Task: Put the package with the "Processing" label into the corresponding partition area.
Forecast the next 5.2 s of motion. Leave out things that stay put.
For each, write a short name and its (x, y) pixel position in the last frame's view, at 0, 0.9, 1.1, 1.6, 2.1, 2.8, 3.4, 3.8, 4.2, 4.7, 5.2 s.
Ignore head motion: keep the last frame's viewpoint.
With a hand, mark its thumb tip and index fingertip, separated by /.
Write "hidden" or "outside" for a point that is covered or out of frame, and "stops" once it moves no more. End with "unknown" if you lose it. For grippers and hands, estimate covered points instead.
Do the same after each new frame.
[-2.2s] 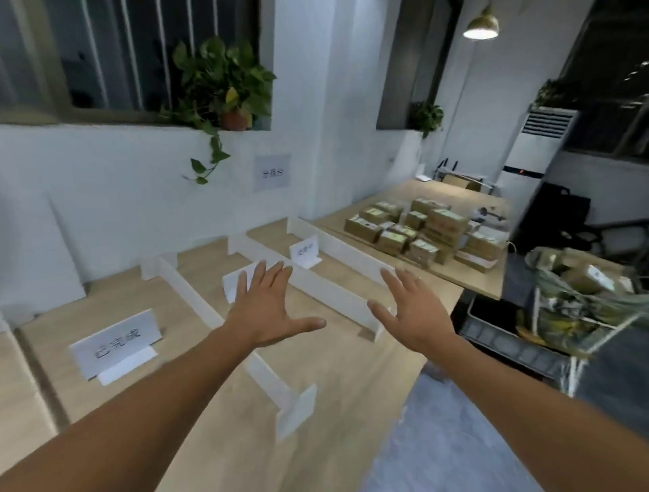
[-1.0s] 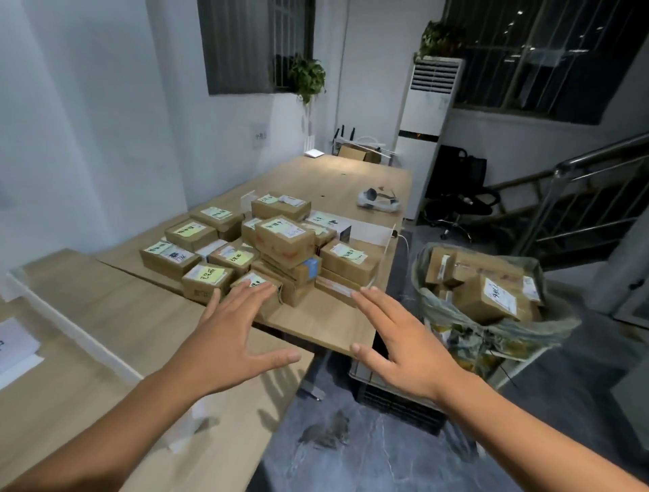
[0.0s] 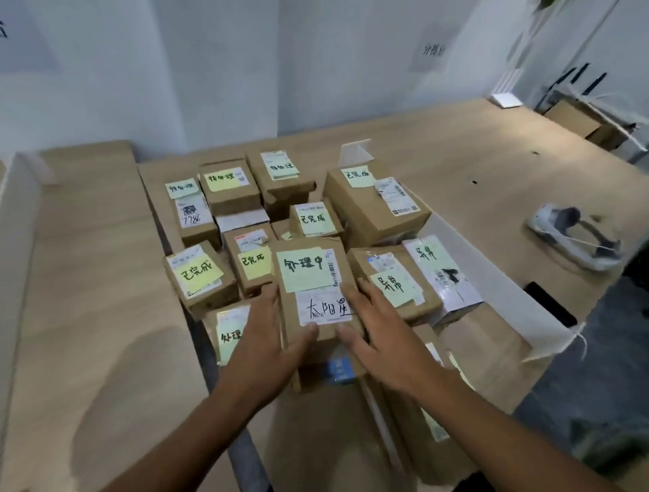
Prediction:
brown box with green Processing note and handwritten shipping label: (315, 294) outside outside hidden outside outside hidden hidden hidden outside outside
blue-taped box with yellow Processing note: (330, 371) (330, 371) (330, 371) (330, 371) (330, 371) (330, 371) (330, 371) (330, 371) (318, 318) (186, 385) outside
left hand: (316, 320)/(290, 274) outside unknown
right hand: (338, 321)/(344, 277) outside/(202, 457) outside unknown

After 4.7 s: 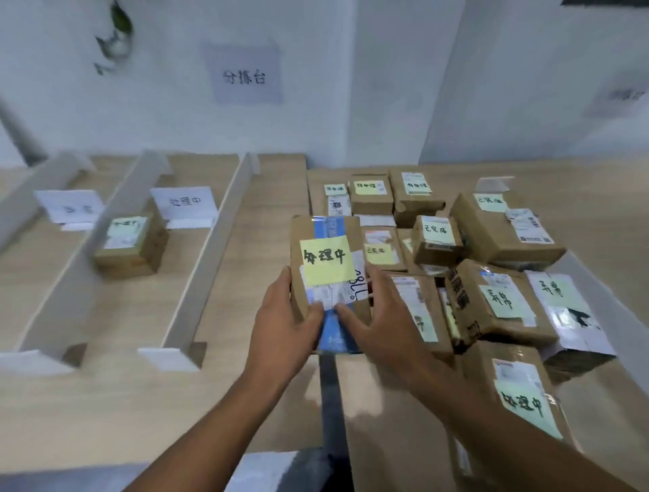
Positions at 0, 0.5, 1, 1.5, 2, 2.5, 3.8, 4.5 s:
blue-taped box with yellow Processing note: (330, 279) (74, 285) (101, 298) (98, 298) hidden hidden hidden (75, 279)
brown box with green Processing note over numbered label: (512, 392) (512, 392) (512, 392) (512, 392) (512, 392) (512, 405) (87, 244) (101, 213)
left hand: (319, 301)/(309, 274) (29, 304)/(14, 269) (79, 305)/(77, 289) (88, 307)/(70, 291) (245, 302)/(246, 275) (502, 409)/(477, 370) (71, 261)/(59, 227) (91, 226)/(91, 207)
right hand: (338, 302)/(360, 260) (68, 303)/(101, 253) (88, 304)/(117, 278) (95, 304)/(120, 281) (327, 305)/(361, 281) (559, 423)/(578, 393) (104, 252)/(123, 225) (112, 223)/(134, 207)

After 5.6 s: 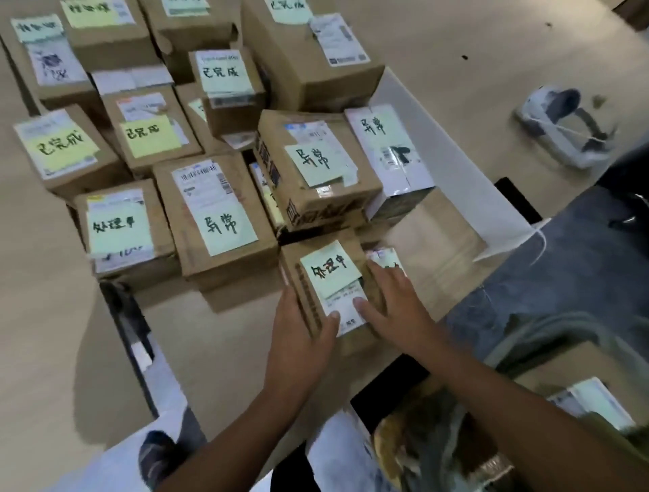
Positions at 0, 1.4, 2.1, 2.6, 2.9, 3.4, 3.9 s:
flat printed brown box with green Processing note: (333, 286) outside hidden hidden hidden outside outside
tiny box with green Processing note: (385, 262) (385, 262) (385, 262) (388, 284) (383, 283) (245, 291) outside
left hand: (334, 312)/(309, 277) outside outside (343, 320)/(323, 280) (389, 295)/(375, 269) (235, 324)/(222, 271) unknown
right hand: (355, 297)/(370, 261) outside outside (406, 304)/(416, 272) (401, 289)/(403, 264) (256, 307)/(264, 241) outside

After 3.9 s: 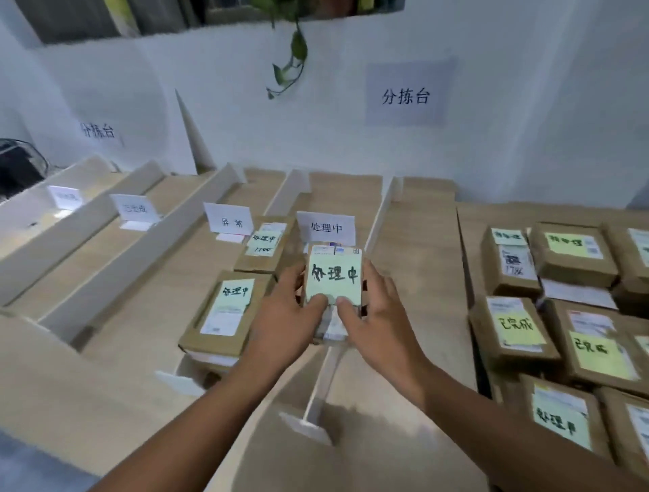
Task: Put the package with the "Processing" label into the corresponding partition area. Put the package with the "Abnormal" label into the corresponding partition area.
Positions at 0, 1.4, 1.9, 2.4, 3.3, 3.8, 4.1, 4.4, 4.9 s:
tiny box with green Processing note: (334, 287) (329, 266) hidden hidden hidden (327, 269) stops
square brown box with green Abnormal note: outside outside outside outside outside (595, 407) (230, 399) outside (12, 310)
left hand: (320, 298)/(316, 264) (318, 248)/(313, 238) (534, 336)/(523, 319) outside outside (619, 479)/(558, 379) (146, 488)/(134, 386) outside outside
right hand: (342, 298)/(356, 254) (332, 243)/(342, 225) outside outside outside outside (240, 464)/(259, 388) outside outside/(30, 275)

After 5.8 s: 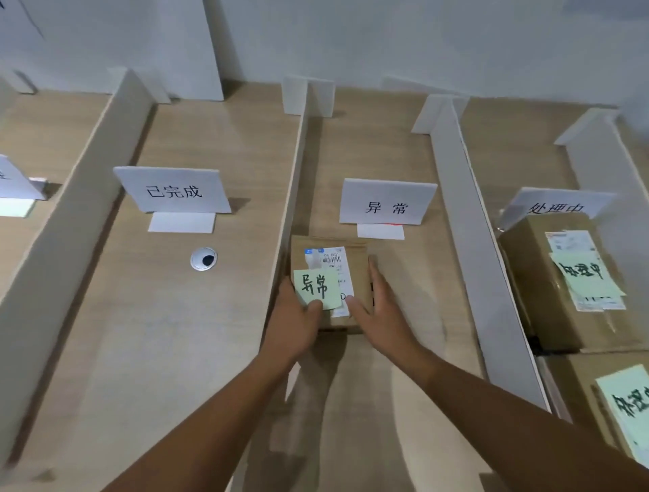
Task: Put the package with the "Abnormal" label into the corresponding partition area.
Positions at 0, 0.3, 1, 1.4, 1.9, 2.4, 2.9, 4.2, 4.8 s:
white box with green Abnormal note: outside outside outside outside outside outside outside outside (327, 404)
left hand: (314, 305)/(305, 280) (350, 298)/(320, 260) unknown
right hand: (349, 296)/(371, 259) (397, 293)/(409, 260) unknown

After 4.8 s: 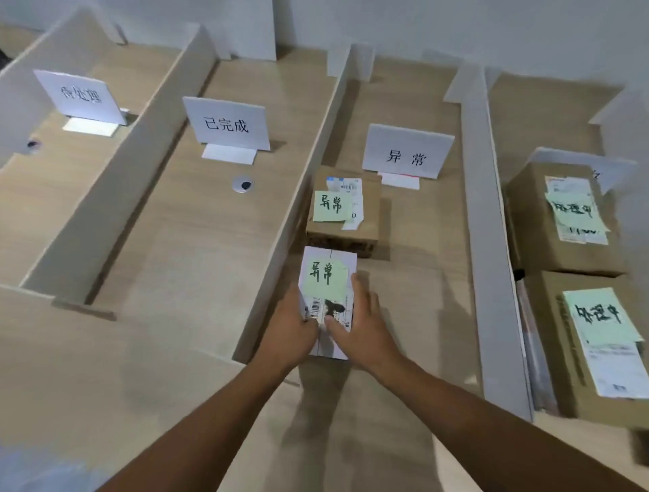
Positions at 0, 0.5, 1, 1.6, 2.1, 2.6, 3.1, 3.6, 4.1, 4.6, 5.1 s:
white box with green Abnormal note: (328, 299) (311, 301) (311, 301) (311, 301) (311, 301) (311, 301) (311, 301) (311, 301) (311, 301) (311, 301) hidden
left hand: (316, 312)/(323, 287) (457, 317)/(454, 269) outside outside outside outside outside outside outside (638, 189)/(591, 184) outside
right hand: (327, 319)/(356, 274) (515, 338)/(540, 285) outside outside outside outside outside outside outside outside outside

